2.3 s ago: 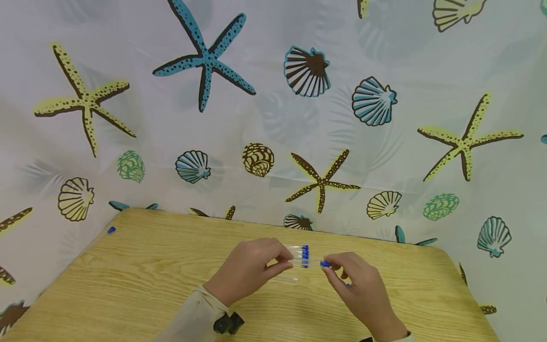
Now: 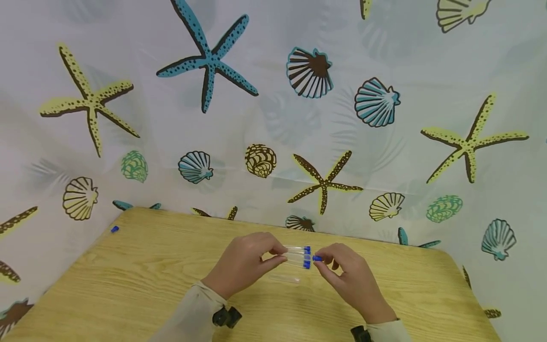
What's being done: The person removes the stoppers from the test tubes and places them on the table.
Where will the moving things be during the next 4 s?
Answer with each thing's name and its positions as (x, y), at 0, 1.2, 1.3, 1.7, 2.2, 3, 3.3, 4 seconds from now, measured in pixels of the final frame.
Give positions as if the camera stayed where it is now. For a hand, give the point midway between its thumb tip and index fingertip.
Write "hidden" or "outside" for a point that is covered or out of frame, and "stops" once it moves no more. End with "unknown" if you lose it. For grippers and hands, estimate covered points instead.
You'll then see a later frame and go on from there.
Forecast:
blue stopper: (317, 258) (320, 260) (319, 260) (319, 262) (321, 260) (322, 260) (331, 259) (350, 255)
right hand: (297, 252) (300, 251) (300, 252) (298, 255) (300, 255) (302, 254) (308, 251) (326, 247)

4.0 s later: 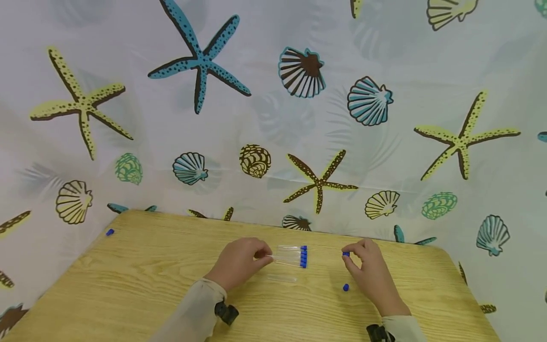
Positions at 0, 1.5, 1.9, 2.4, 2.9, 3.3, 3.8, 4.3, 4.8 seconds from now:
clear test tube: (284, 257) (281, 272) stops
blue stopper: (346, 254) (345, 276) (343, 279) (343, 280) (343, 280) (343, 280) (343, 280) hidden hidden
clear test tube: (288, 265) (288, 265) (288, 265) (288, 265) (288, 265) (288, 263) (281, 252) (281, 246) (290, 251)
blue stopper: (303, 266) (303, 266) (303, 266) (303, 266) (303, 266) (303, 265) (298, 253) (299, 248) (309, 254)
left hand: (259, 250) (258, 259) (260, 258) (259, 252) (265, 250) (262, 252) (256, 245) (253, 238) (262, 243)
right hand: (322, 246) (323, 266) (322, 268) (323, 266) (323, 261) (323, 261) (315, 258) (301, 244) (293, 247)

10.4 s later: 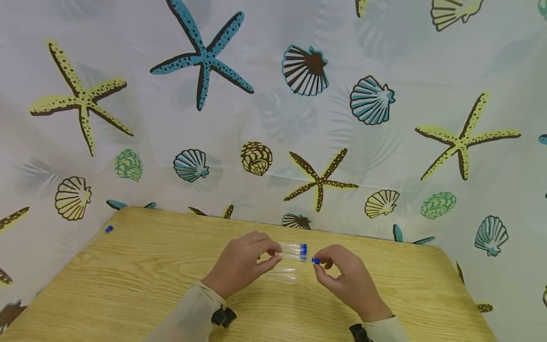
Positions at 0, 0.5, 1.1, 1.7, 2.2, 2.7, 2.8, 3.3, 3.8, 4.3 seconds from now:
clear test tube: (296, 256) (295, 255) (295, 256) (295, 255) (289, 251) (285, 253) (283, 256) (281, 264) stops
blue stopper: (316, 261) (315, 260) (315, 259) (318, 259) (332, 251) (343, 251) (346, 253) (351, 262) (350, 271) (349, 275)
left hand: (267, 247) (267, 246) (267, 246) (267, 246) (264, 243) (260, 246) (258, 248) (257, 253) stops
right hand: (297, 253) (296, 254) (295, 255) (298, 251) (309, 244) (320, 245) (322, 247) (328, 254) (328, 262) (327, 265)

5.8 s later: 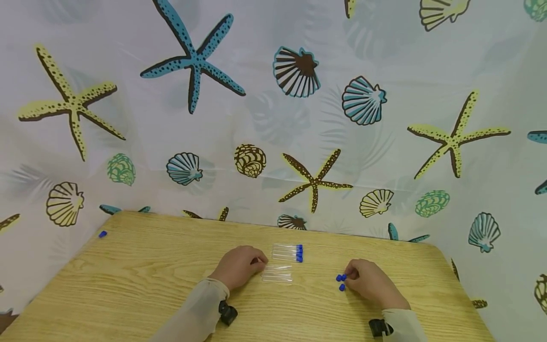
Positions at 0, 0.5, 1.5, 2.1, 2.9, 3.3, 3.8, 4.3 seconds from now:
clear test tube: (285, 257) (285, 257) (285, 257) (285, 257) (285, 257) (284, 257) (296, 257) (299, 260)
blue stopper: (299, 260) (299, 260) (299, 260) (299, 260) (299, 260) (298, 258) (313, 257) (318, 261)
left hand: (253, 255) (255, 258) (253, 257) (258, 247) (261, 247) (258, 248) (269, 249) (270, 251)
right hand: (324, 268) (324, 267) (328, 261) (327, 251) (318, 257) (313, 257) (303, 251) (297, 255)

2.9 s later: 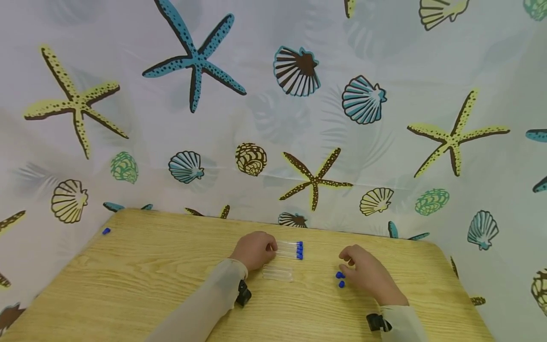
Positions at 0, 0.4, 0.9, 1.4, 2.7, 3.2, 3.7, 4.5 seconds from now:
clear test tube: (286, 256) (284, 254) (296, 254) (299, 257) (298, 254) stops
blue stopper: (299, 257) (298, 255) (313, 255) stops
right hand: (318, 254) (313, 255) (303, 249) (297, 253) (298, 250) stops

